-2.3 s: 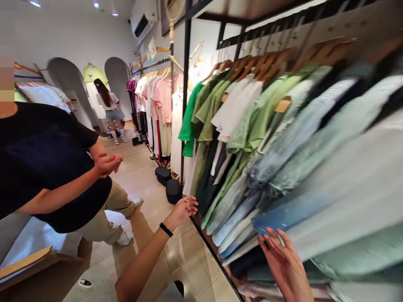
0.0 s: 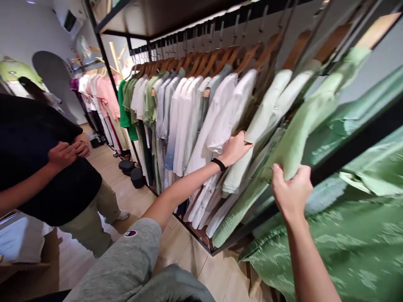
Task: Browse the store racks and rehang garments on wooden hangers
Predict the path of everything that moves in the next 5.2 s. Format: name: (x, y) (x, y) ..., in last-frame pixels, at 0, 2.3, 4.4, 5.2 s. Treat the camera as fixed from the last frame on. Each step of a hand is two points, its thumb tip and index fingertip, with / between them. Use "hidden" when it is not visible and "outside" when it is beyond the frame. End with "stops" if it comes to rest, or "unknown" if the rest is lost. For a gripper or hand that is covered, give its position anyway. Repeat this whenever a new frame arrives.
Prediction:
right hand: (274, 167)/(291, 170) (206, 196)/(195, 180) (211, 238)/(208, 239) (195, 202)/(192, 206)

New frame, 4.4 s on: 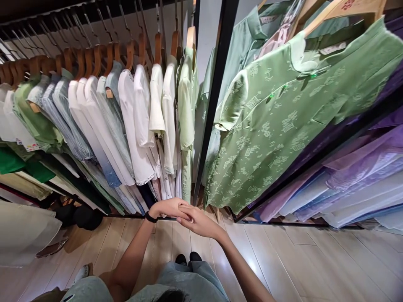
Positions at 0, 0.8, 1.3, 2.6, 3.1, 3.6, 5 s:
left hand: (189, 220)/(189, 217) (154, 201)/(153, 209) (140, 203)/(144, 211) (148, 202)/(152, 205) (102, 174)/(102, 172) (82, 146)/(78, 148) (69, 149)/(73, 145)
right hand: (176, 218)/(175, 220) (151, 200)/(152, 204) (143, 202)/(144, 203) (151, 203)/(146, 202) (135, 192)/(135, 190) (124, 174)/(131, 171) (113, 141)/(110, 139)

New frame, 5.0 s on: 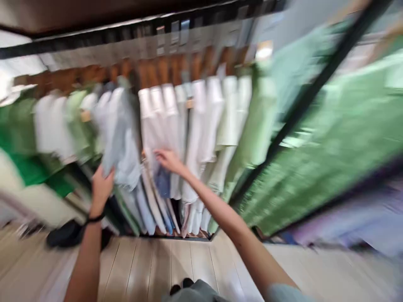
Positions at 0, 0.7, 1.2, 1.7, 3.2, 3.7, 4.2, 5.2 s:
right hand: (159, 157)/(154, 153) outside/(339, 297) unknown

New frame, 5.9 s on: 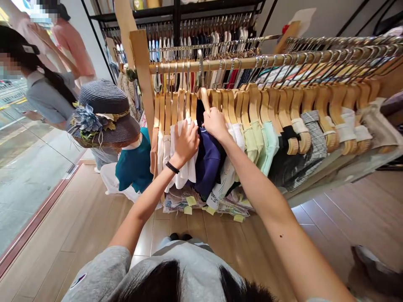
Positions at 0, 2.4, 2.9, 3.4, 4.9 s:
navy blue top on wooden hanger: (208, 158) hidden hidden (309, 236) (224, 153)
left hand: (197, 136)/(201, 128) (215, 118)/(224, 104) (217, 125)/(227, 110) (216, 124)/(227, 115) (231, 54)/(232, 57)

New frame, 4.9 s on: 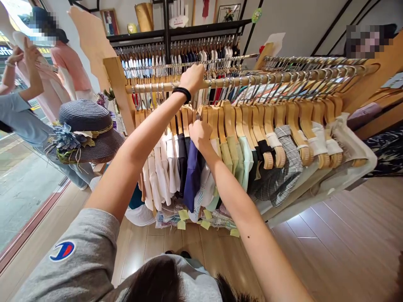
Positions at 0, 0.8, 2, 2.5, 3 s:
white top on wooden hanger: (208, 172) (208, 172) (206, 169) (207, 166) (203, 161)
left hand: (202, 74)/(203, 77) (201, 146)/(199, 129) (160, 159)/(161, 147) (148, 153)/(151, 149) (201, 171)/(203, 157)
right hand: (194, 124)/(193, 129) (199, 125)/(209, 116) (201, 131)/(205, 113) (205, 129)/(206, 111) (207, 127)/(211, 108)

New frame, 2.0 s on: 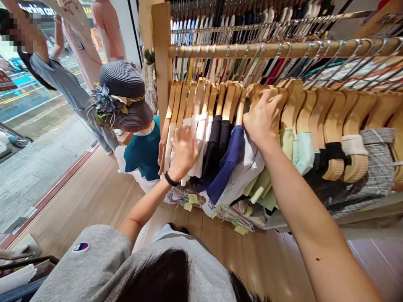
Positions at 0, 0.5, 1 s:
white top on wooden hanger: (247, 161) (250, 158) (250, 151)
left hand: (191, 140)/(195, 127) (179, 132)/(182, 128) (237, 162)/(244, 148)
right hand: (249, 116)/(262, 93) (255, 114)/(264, 90) (261, 111)/(276, 86)

